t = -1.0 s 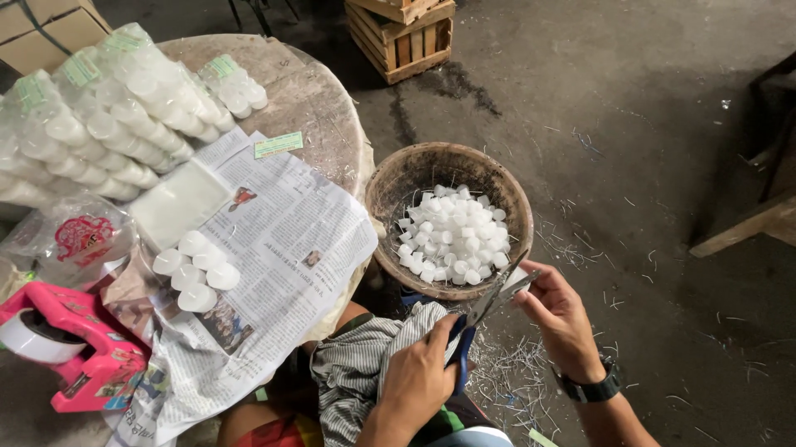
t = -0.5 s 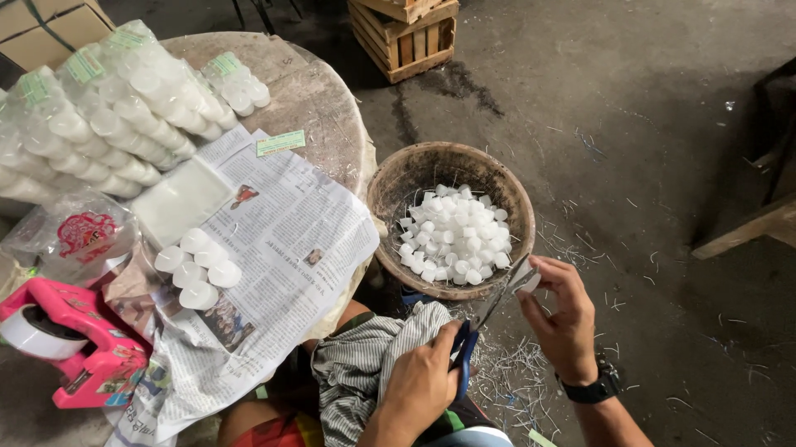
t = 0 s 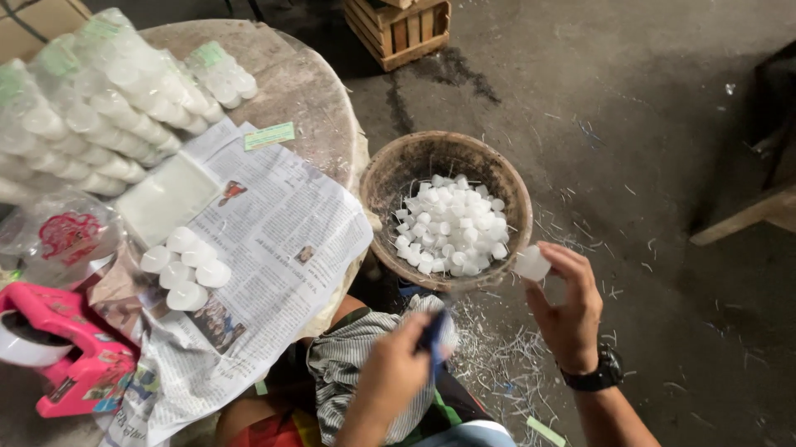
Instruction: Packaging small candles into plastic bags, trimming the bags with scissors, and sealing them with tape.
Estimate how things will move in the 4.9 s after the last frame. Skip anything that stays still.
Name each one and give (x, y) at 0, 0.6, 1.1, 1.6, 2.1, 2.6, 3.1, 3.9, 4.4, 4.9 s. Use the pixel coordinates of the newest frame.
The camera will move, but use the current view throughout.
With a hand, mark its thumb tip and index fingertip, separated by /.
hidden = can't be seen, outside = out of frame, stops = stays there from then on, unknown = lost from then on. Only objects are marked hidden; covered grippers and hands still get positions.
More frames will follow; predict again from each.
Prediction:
blue-handled scissors: (439, 330) (300, 194) (296, 209) stops
small white candle: (532, 263) (495, 289) (480, 303) (469, 308) (459, 313) (448, 300) (450, 329) (432, 313) hidden hidden
gray striped cloth: (363, 366) (363, 366) (384, 368) (359, 372) (361, 369) (361, 375) (349, 357) (352, 371) (350, 365) (365, 372)
left hand: (438, 342)/(439, 317) (294, 217)/(298, 213) (411, 316)/(401, 322) (428, 329)/(437, 317) (426, 327)/(437, 313) (426, 341)/(432, 335) (426, 323)/(428, 296) (424, 322)/(419, 314) (443, 333)/(439, 305) (405, 303)/(416, 297)
right hand: (529, 280)/(546, 253) (500, 304)/(507, 274) (492, 315)/(491, 289) (474, 309)/(455, 301) (477, 308)/(456, 300) (468, 306)/(458, 284) (438, 327)/(444, 288) (436, 323)/(425, 286) (450, 327)/(443, 300) (415, 339)/(407, 304)

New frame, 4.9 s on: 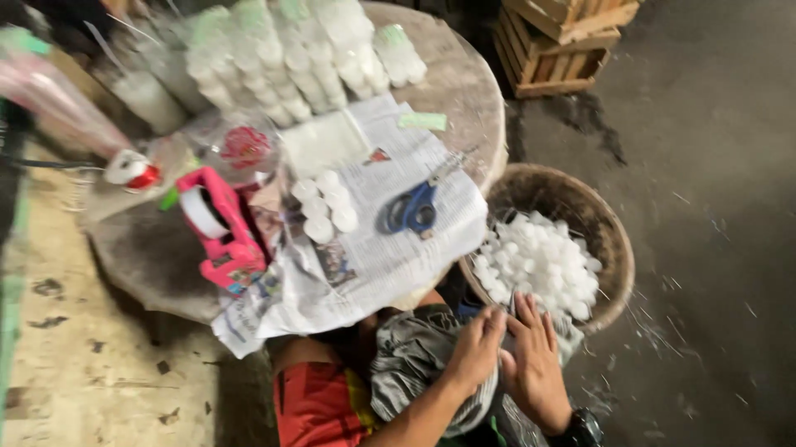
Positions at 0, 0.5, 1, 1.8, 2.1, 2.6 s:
small white candle: hidden hidden (520, 304) (318, 258) (350, 252) (346, 235)
left hand: (500, 313)/(507, 313) (500, 319)/(519, 329) (520, 356)/(515, 360) (521, 382)/(513, 385) (507, 377)/(502, 381) (431, 209)/(421, 172)
right hand: (503, 349)/(506, 314) (528, 320)/(521, 310) (501, 298)/(504, 288) (334, 268)/(334, 256) (352, 255)/(350, 241) (580, 263)/(582, 261)

